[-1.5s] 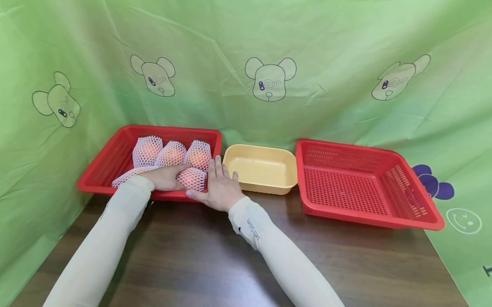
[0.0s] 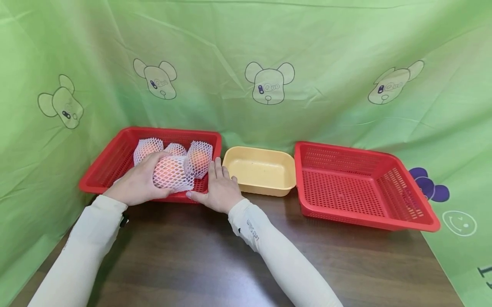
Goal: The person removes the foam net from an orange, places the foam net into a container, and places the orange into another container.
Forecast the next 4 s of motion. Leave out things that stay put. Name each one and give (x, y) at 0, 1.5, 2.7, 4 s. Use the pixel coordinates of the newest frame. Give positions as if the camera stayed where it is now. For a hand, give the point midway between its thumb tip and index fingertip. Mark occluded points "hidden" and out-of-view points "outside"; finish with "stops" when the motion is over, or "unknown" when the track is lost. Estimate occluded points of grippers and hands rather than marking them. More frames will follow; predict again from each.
orange: (168, 173) (237, 225) (252, 236) (253, 236)
white foam net: (173, 173) (242, 226) (252, 238) (251, 237)
left hand: (175, 173) (245, 226) (256, 237) (253, 236)
right hand: (203, 177) (274, 213) (259, 250) (267, 243)

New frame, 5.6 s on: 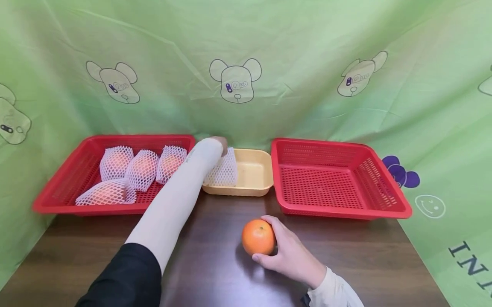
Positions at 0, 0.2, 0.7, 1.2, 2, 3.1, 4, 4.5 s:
orange: (258, 238) (260, 239) (269, 242) (316, 267) (333, 191) (288, 163) (290, 168) (290, 168)
left hand: (224, 153) (226, 154) (256, 156) (299, 185) (300, 187) (301, 189) (303, 220) (254, 230)
right hand: (262, 239) (264, 240) (274, 244) (320, 269) (338, 194) (295, 165) (313, 157) (318, 233)

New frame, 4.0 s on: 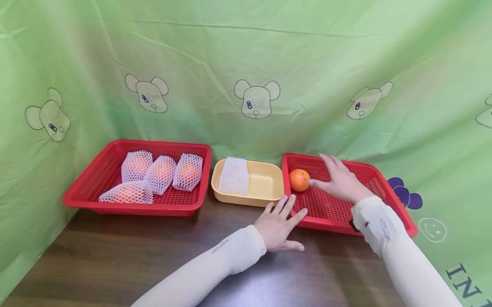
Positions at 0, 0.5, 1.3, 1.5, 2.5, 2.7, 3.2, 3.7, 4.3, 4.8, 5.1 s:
orange: (130, 194) (130, 194) (130, 194) (130, 194) (138, 189) (138, 188) (115, 175) (140, 190) (232, 246) (241, 252) (241, 249)
white foam net: (128, 194) (128, 194) (128, 194) (128, 194) (142, 189) (142, 189) (120, 175) (146, 190) (236, 247) (241, 252) (238, 249)
left hand: (310, 230) (265, 235) (180, 211) (164, 198) (142, 189) (141, 188) (123, 175) (149, 190) (236, 245) (249, 251) (237, 247)
right hand: (322, 170) (325, 241) (239, 222) (217, 211) (195, 190) unknown

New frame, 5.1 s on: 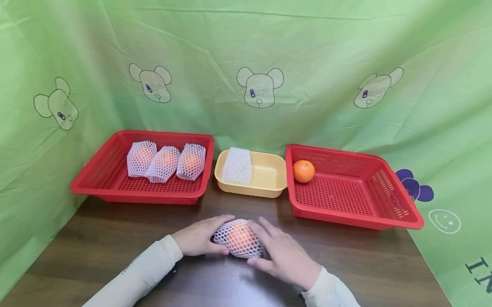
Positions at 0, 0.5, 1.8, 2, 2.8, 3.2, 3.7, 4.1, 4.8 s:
orange: (241, 237) (240, 237) (278, 231) (282, 232) (284, 229) (283, 231) (287, 230) (290, 233) (316, 252)
white foam net: (239, 238) (236, 236) (248, 185) (250, 175) (262, 172) (265, 175) (261, 169) stops
left hand: (238, 236) (237, 238) (243, 167) (251, 156) (268, 152) (271, 170) (247, 168) unknown
right hand: (254, 248) (254, 243) (274, 231) (277, 233) (278, 232) (278, 235) (281, 234) (286, 236) (314, 251)

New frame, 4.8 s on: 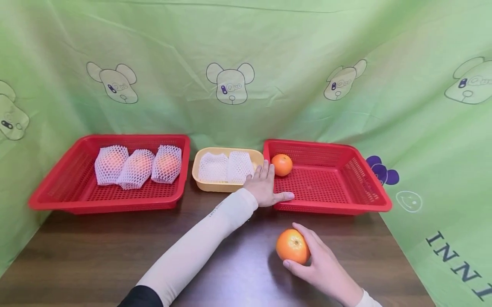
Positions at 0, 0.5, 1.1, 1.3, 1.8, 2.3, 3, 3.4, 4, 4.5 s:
orange: (293, 247) (311, 257) (345, 210) (344, 190) (323, 146) (306, 163) (300, 165) stops
right hand: (293, 245) (312, 254) (347, 206) (348, 187) (326, 144) (311, 157) (304, 161) (305, 162) (314, 156) (326, 158)

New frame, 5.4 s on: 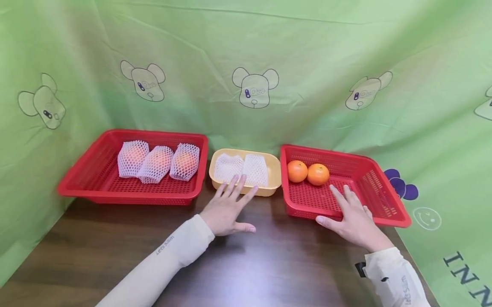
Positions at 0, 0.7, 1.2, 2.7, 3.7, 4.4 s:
orange in white foam net: (133, 158) (133, 158) (133, 158) (135, 155) (136, 158) (125, 137)
left hand: (262, 209) (222, 193) (195, 184) (133, 151) (135, 153) (124, 134)
right hand: (330, 202) (274, 190) (224, 183) (191, 177) stops

